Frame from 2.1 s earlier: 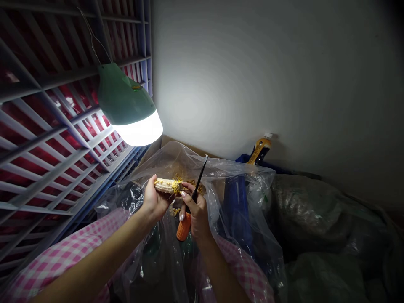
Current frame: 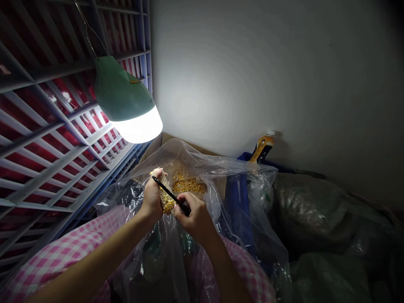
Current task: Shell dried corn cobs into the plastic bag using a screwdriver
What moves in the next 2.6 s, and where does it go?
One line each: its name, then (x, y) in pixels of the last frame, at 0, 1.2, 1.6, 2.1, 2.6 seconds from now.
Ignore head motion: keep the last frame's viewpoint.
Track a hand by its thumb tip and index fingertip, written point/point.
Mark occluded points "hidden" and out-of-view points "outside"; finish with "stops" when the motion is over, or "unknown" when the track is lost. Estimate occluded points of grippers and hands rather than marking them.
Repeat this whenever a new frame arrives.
orange-handled screwdriver: (181, 206) (191, 200) (190, 206) (191, 211) (204, 208)
mostly shelled corn cob: (165, 194) (163, 191) (169, 193) (176, 190) (189, 184)
left hand: (163, 171)/(164, 175) (160, 172)/(166, 175) (164, 168)/(168, 175) (165, 166)/(179, 172) (192, 180)/(190, 170)
right hand: (177, 206)/(175, 206) (184, 195)/(181, 194) (185, 194)/(177, 195) (190, 191)/(181, 206) (193, 197)/(192, 194)

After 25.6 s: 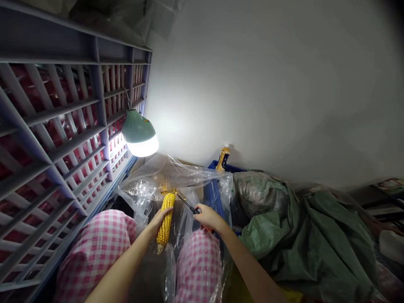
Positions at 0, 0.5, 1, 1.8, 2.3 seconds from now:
orange-handled screwdriver: (196, 213) (198, 232) (201, 228) (193, 222) (189, 219)
full yellow corn cob: (165, 221) (160, 213) (154, 203) (170, 222) (167, 223)
right hand: (195, 220)/(191, 214) (186, 245)/(193, 232) (194, 238)/(194, 230) unknown

